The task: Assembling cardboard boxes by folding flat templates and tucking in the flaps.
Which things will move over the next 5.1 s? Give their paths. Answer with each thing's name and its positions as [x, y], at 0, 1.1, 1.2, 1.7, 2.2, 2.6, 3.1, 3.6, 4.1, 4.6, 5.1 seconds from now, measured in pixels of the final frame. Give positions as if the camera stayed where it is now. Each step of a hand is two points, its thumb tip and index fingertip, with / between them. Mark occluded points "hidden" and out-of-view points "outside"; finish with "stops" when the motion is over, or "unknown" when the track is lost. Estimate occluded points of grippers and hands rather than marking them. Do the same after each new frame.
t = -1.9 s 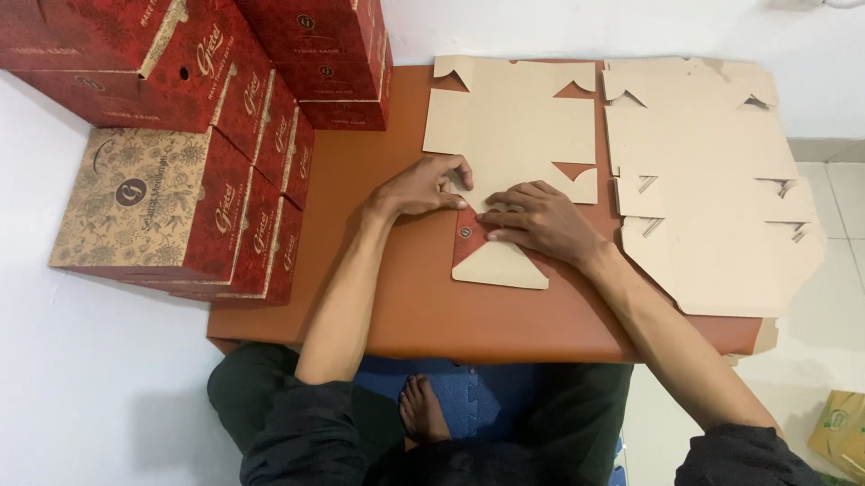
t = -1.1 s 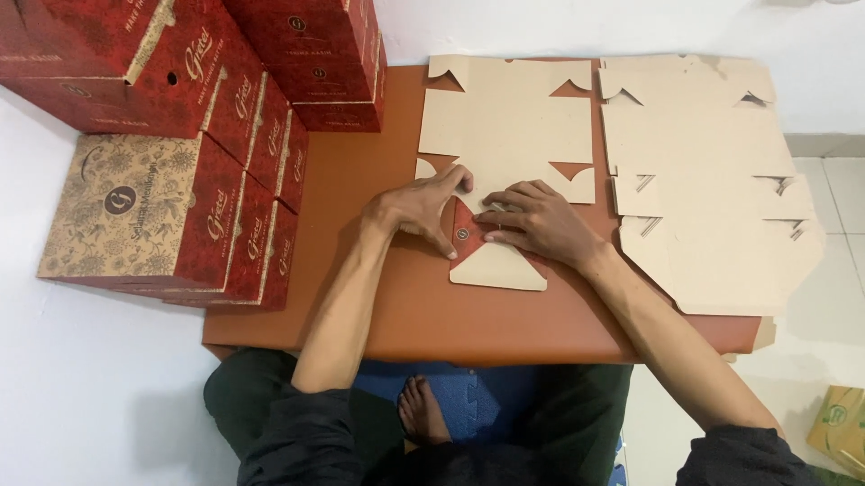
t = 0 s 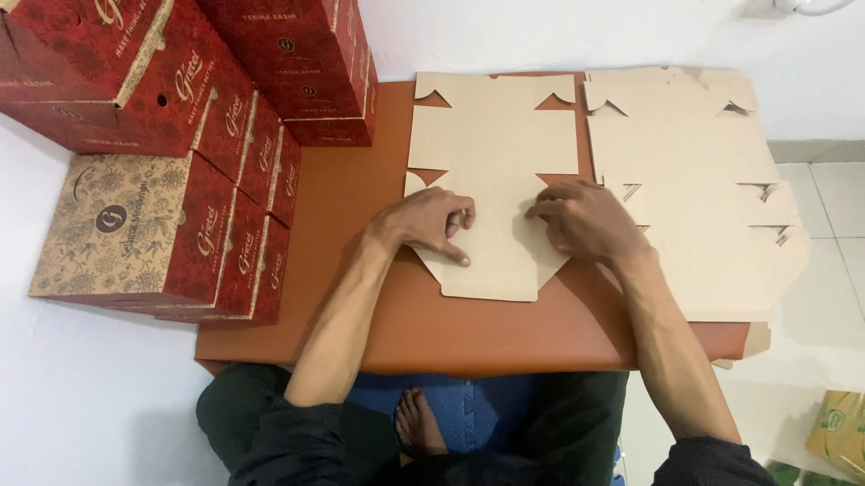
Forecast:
left hand: [460, 261]/[460, 230] [467, 278]/[477, 244] [465, 272]/[474, 242] [469, 282]/[475, 242] [470, 281]/[475, 240] [471, 280]/[475, 239] [486, 267]/[484, 231] [493, 237]/[497, 191] [497, 236]/[510, 179] [494, 234]/[502, 189] [475, 203]/[481, 171]
right hand: [559, 218]/[535, 215] [509, 219]/[510, 197] [498, 234]/[509, 200] [488, 275]/[507, 197] [505, 286]/[508, 197] [514, 288]/[506, 198] [512, 246]/[518, 193] [560, 176]/[569, 142] [531, 192]/[529, 172] [529, 194]/[524, 191] [527, 197]/[517, 194]

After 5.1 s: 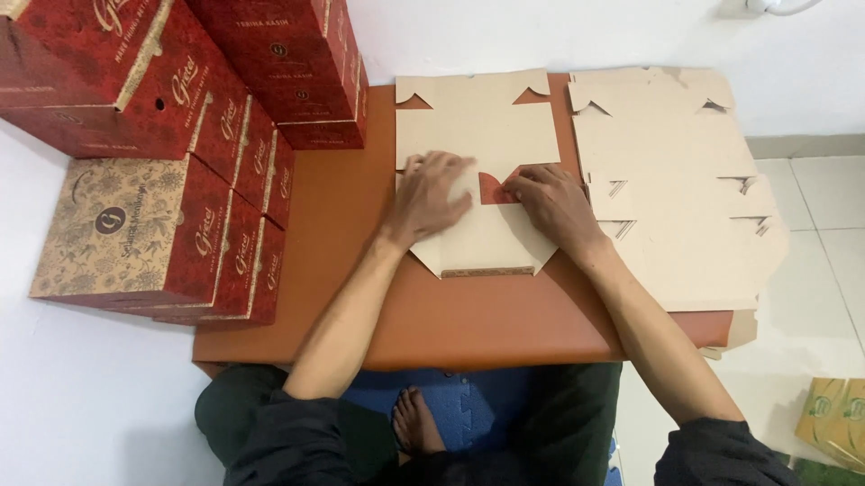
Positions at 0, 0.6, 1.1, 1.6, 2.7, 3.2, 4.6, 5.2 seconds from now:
cardboard box template with red printed side: [480, 170] [478, 173] [478, 171] [478, 171] [477, 172] [476, 171] [478, 151] [488, 152]
left hand: [466, 200]/[471, 169] [430, 155]/[436, 141] [433, 170]/[450, 153] [431, 177]/[436, 174] [437, 190]/[447, 182] [452, 218]/[457, 159] [446, 169]/[437, 159] [446, 174]/[419, 131]
right hand: [516, 192]/[506, 190] [507, 197]/[505, 189] [504, 198]/[477, 195] [504, 197]/[474, 196] [491, 205]/[480, 192] [488, 205]/[479, 176] [530, 177]/[534, 169] [555, 149]/[581, 125]

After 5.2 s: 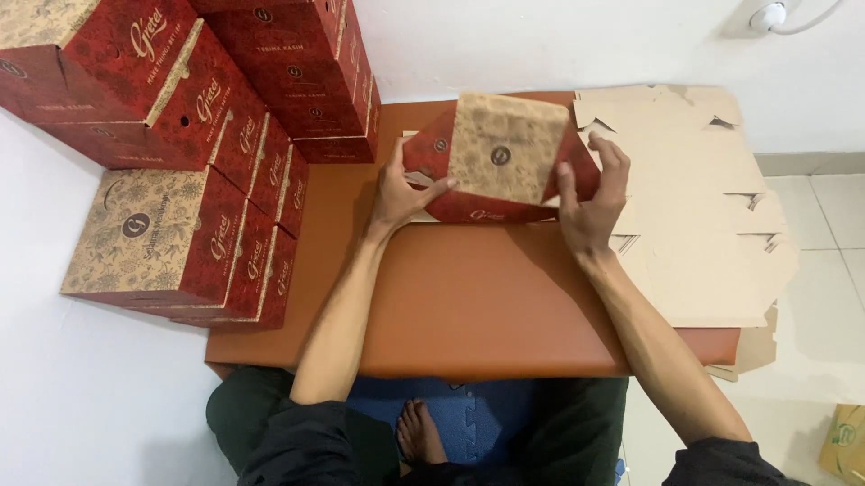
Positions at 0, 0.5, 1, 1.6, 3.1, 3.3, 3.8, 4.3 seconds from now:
cardboard box template with red printed side: [495, 165] [478, 174] [477, 178] [476, 177] [484, 180] [484, 178] [483, 190] [485, 190]
left hand: [454, 185]/[429, 145] [439, 183]/[412, 167] [459, 190]/[459, 153] [477, 208]/[479, 177] [440, 169]/[434, 182] [423, 172]/[443, 190] [463, 217]/[472, 193] [470, 226]/[477, 195]
right hand: [560, 162]/[585, 139] [501, 204]/[509, 179] [496, 217]/[483, 196] [488, 223]/[490, 187] [523, 177]/[567, 128] [556, 167]/[546, 158] [504, 210]/[497, 185] [494, 219]/[487, 189]

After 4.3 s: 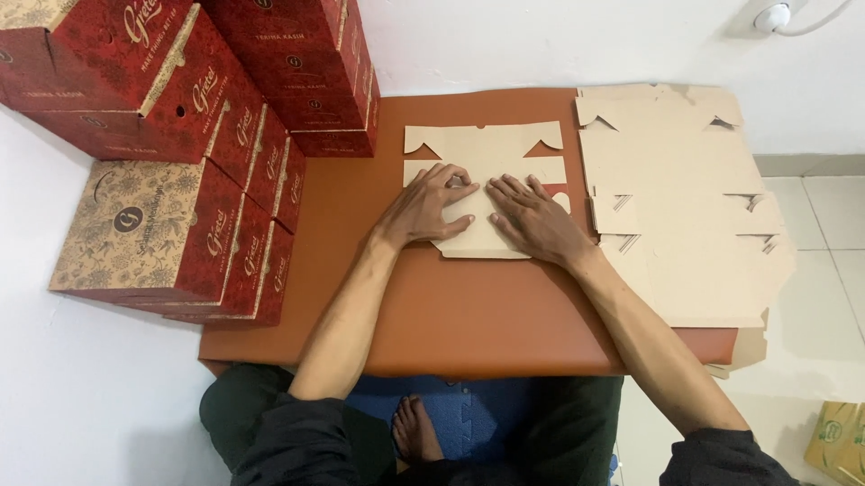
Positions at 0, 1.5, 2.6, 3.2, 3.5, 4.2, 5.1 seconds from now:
cardboard box template with red printed side: [484, 188] [461, 199] [472, 187] [474, 182] stops
left hand: [468, 223]/[475, 192] [454, 212]/[450, 200] [448, 181]/[477, 160] [450, 189]/[462, 153] [476, 211]/[465, 177] [484, 209]/[470, 180] [484, 228]/[470, 179]
right hand: [493, 216]/[486, 186] [502, 206]/[513, 209] [486, 227]/[499, 185] [524, 189]/[524, 181] [540, 178]/[548, 189] [514, 213]/[505, 219] [519, 237]/[514, 223]

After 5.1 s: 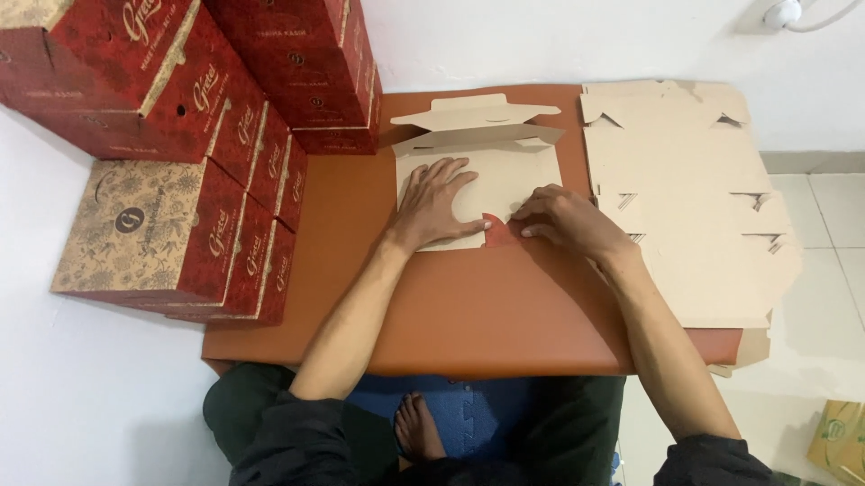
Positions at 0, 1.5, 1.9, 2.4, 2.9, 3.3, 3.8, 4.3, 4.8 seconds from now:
left hand: [489, 226]/[476, 177] [464, 210]/[458, 196] [487, 198]/[476, 187] [475, 195]/[484, 185] [468, 228]/[482, 192] [471, 232]/[487, 192] [452, 218]/[443, 217] [465, 263]/[475, 200] [461, 256]/[472, 206]
right hand: [524, 235]/[520, 221] [499, 239]/[510, 225] [498, 245]/[502, 228] [493, 245]/[478, 230] [492, 248]/[479, 241] [493, 250]/[484, 233] [532, 215]/[553, 223] [495, 252]/[500, 204] [502, 251]/[501, 208]

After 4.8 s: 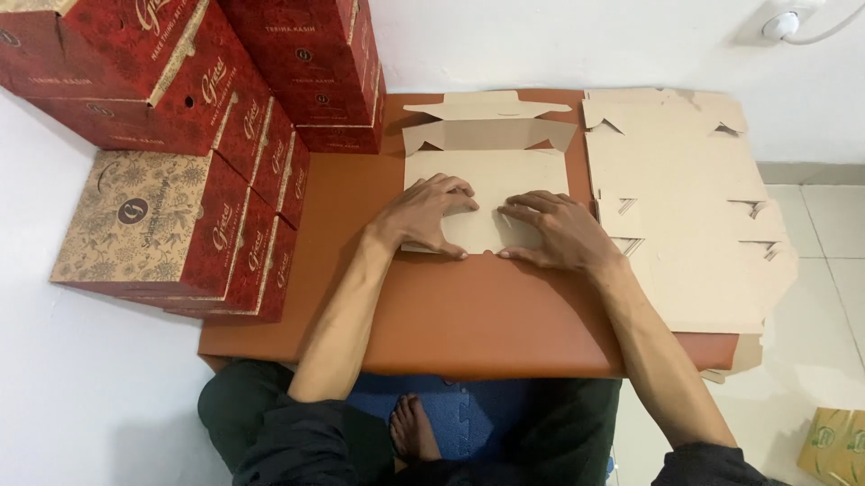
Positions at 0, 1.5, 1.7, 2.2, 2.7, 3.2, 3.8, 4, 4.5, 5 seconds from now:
left hand: [462, 259]/[474, 209] [472, 218]/[478, 199] [476, 215]/[479, 190] [474, 219]/[479, 186] [479, 236]/[479, 192] [479, 238]/[480, 195] [479, 225]/[484, 194] [473, 210]/[477, 195] [469, 219]/[455, 231] [482, 253]/[496, 217]
right hand: [503, 255]/[503, 212] [532, 206]/[549, 202] [528, 210]/[524, 183] [497, 221]/[495, 187] [489, 232]/[495, 187] [489, 231]/[493, 189] [563, 167]/[556, 167] [586, 158]/[569, 178] [592, 171]/[570, 217] [559, 190]/[558, 165]

